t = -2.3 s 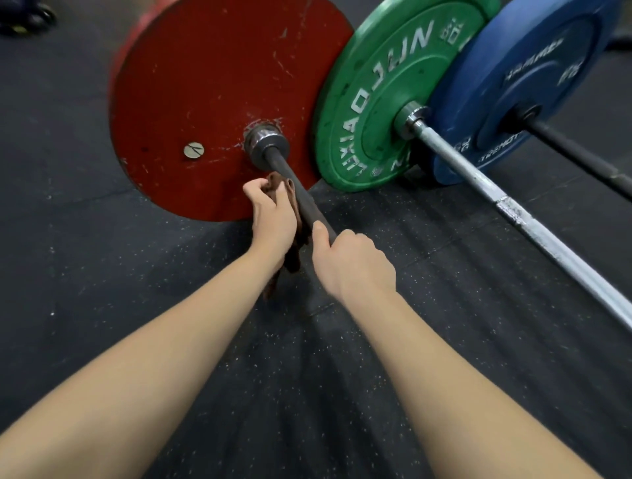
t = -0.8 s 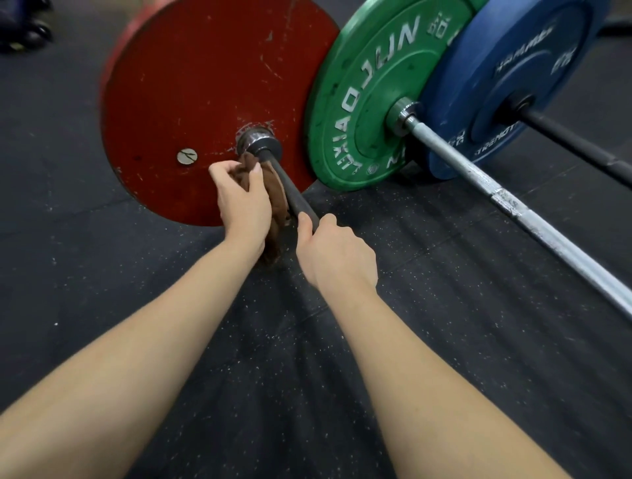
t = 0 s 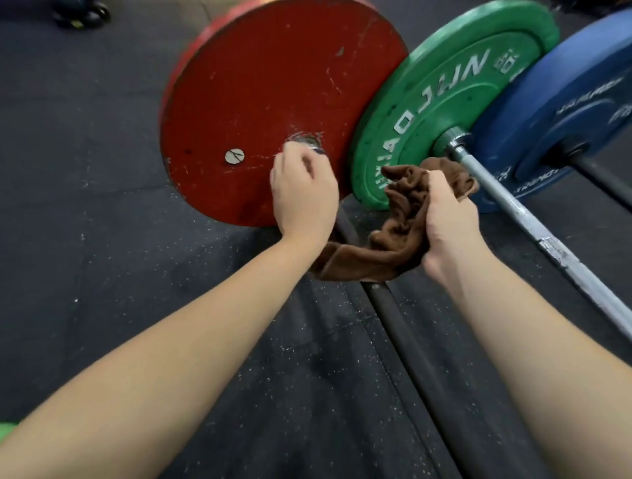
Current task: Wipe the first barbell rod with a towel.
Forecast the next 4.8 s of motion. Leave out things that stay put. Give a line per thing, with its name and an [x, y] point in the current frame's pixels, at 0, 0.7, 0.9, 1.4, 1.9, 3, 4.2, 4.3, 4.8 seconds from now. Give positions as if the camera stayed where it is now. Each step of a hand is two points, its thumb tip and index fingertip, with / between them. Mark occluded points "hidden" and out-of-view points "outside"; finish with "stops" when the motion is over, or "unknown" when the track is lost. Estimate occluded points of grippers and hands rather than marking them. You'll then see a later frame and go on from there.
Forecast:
brown towel: [407, 217] [347, 176] [343, 166] [334, 161] [329, 160] [340, 170] [364, 206] [361, 204] [367, 211]
left hand: [317, 156]/[320, 161] [312, 173]/[316, 190] [311, 172]/[315, 187] [309, 174]/[319, 186] [308, 173]/[317, 188] [306, 179]/[316, 189] [308, 177]/[315, 190] [308, 178]/[314, 191] [307, 176]/[307, 191]
right hand: [421, 177]/[404, 177] [344, 181]/[334, 174] [338, 169]/[329, 166] [325, 165]/[319, 161] [327, 164]/[318, 161] [334, 172]/[325, 170] [350, 203]/[341, 202] [350, 200]/[341, 199] [361, 210]/[352, 210]

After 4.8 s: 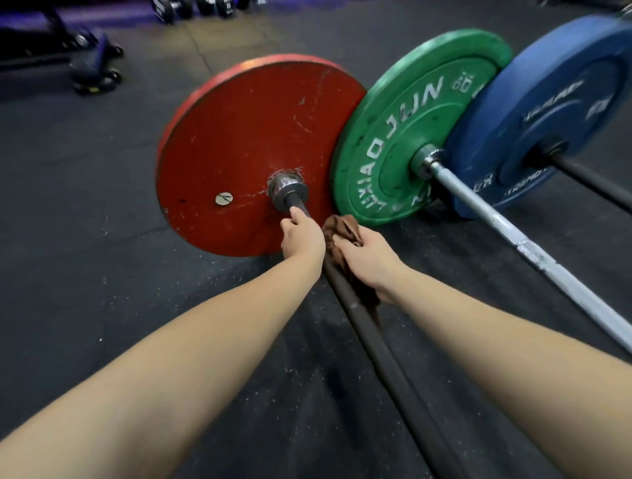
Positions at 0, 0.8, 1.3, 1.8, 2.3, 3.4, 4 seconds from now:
brown towel: [342, 237] [350, 248] [377, 289] [361, 264] [405, 337] [436, 383] [390, 303]
left hand: [288, 209]/[293, 220] [310, 253]/[316, 257] [317, 247]/[327, 263] [317, 247]/[327, 264] [324, 248]/[322, 262] [362, 299]/[327, 287] [347, 295]/[323, 281]
right hand: [337, 236]/[328, 237] [346, 248]/[337, 247] [372, 290]/[361, 290] [353, 262]/[343, 257] [397, 332]/[385, 331] [428, 380]/[436, 402] [384, 309]/[373, 307]

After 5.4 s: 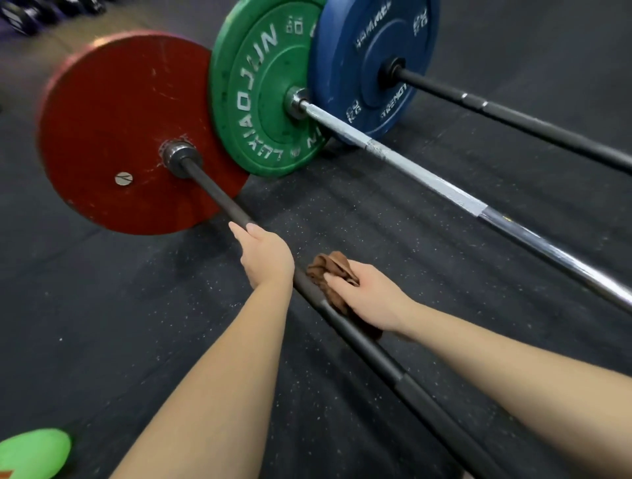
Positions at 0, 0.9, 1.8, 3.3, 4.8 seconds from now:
brown towel: [333, 275] [360, 302] [400, 340] [474, 410] [453, 388]
left hand: [245, 229]/[226, 225] [243, 228]/[226, 225] [346, 285]/[343, 242] [401, 311]/[373, 320] [391, 299]/[386, 302]
right hand: [329, 276]/[332, 292] [354, 300]/[353, 308] [394, 342]/[385, 332] [461, 408]/[464, 425] [439, 387]/[425, 378]

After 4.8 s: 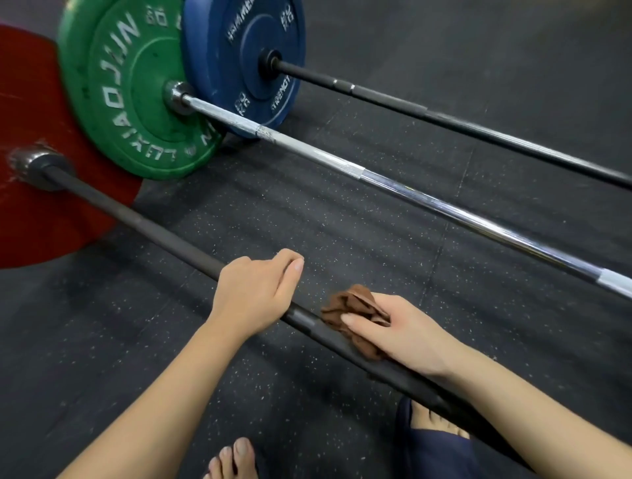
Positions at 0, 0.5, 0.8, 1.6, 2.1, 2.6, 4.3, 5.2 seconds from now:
brown towel: [355, 314] [338, 308] [351, 312] [439, 358] [504, 395] [562, 438] [582, 444] outside
left hand: [295, 257]/[294, 264] [293, 260]/[289, 254] [291, 260]/[287, 262] [348, 290]/[320, 306] [404, 344]/[390, 345] [526, 408]/[489, 410] [595, 394]/[566, 403] outside
right hand: [345, 317]/[334, 315] [327, 309]/[322, 310] [341, 313]/[333, 315] [430, 360]/[424, 361] [494, 400]/[494, 405] [568, 448]/[575, 444] [612, 468]/outside outside

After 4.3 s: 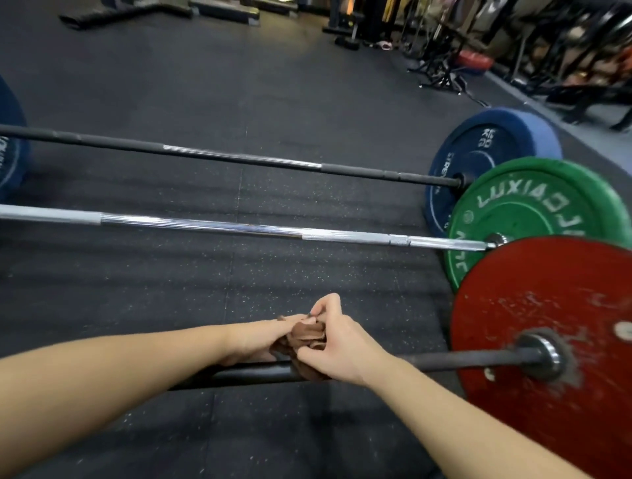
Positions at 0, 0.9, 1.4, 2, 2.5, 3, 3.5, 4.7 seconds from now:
brown towel: [304, 344] [321, 356] [293, 357] [346, 363] [266, 368] [362, 366] [323, 364] [331, 365]
left hand: [308, 308]/[312, 322] [331, 350]/[330, 348] [301, 338]/[311, 346] [368, 347]/[365, 355] [287, 343]/[268, 359] [388, 340]/[374, 353] [335, 343]/[325, 360] [348, 340]/[342, 350]
right hand: [300, 348]/[316, 317] [378, 337]/[376, 362] [387, 337]/[380, 362] [400, 347]/[450, 336] [403, 348]/[443, 335] [405, 347]/[434, 336] [403, 348]/[423, 338] [410, 346]/[429, 336]

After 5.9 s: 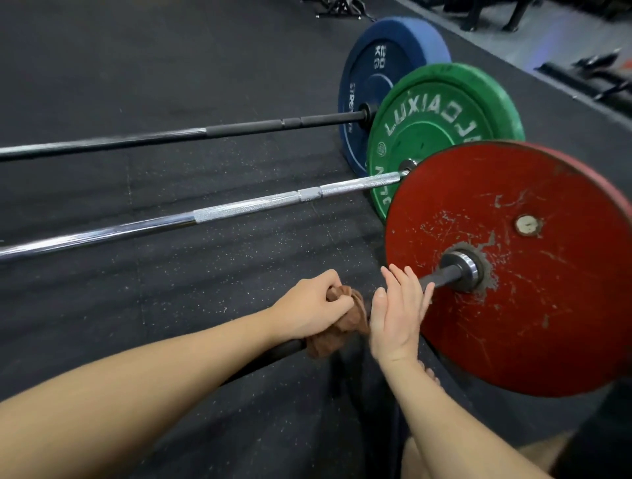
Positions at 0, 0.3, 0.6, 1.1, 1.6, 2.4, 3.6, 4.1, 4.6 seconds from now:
brown towel: [338, 321] [297, 336] [326, 323] [360, 310] [339, 320] [399, 295] [417, 289] [376, 307] [422, 282]
left hand: [348, 296]/[338, 299] [304, 309]/[296, 317] [331, 296]/[326, 303] [373, 280]/[364, 289] [342, 288]/[334, 299] [405, 269]/[396, 277] [425, 257]/[417, 267] [384, 276]/[378, 289] [440, 253]/[434, 260]
right hand: [387, 288]/[389, 270] [388, 290]/[388, 273] [389, 288]/[398, 262] [393, 289]/[399, 263] [414, 278]/[429, 259] [425, 284]/[429, 259] [436, 293]/[436, 259] [449, 277]/[443, 256] [443, 277]/[452, 256]

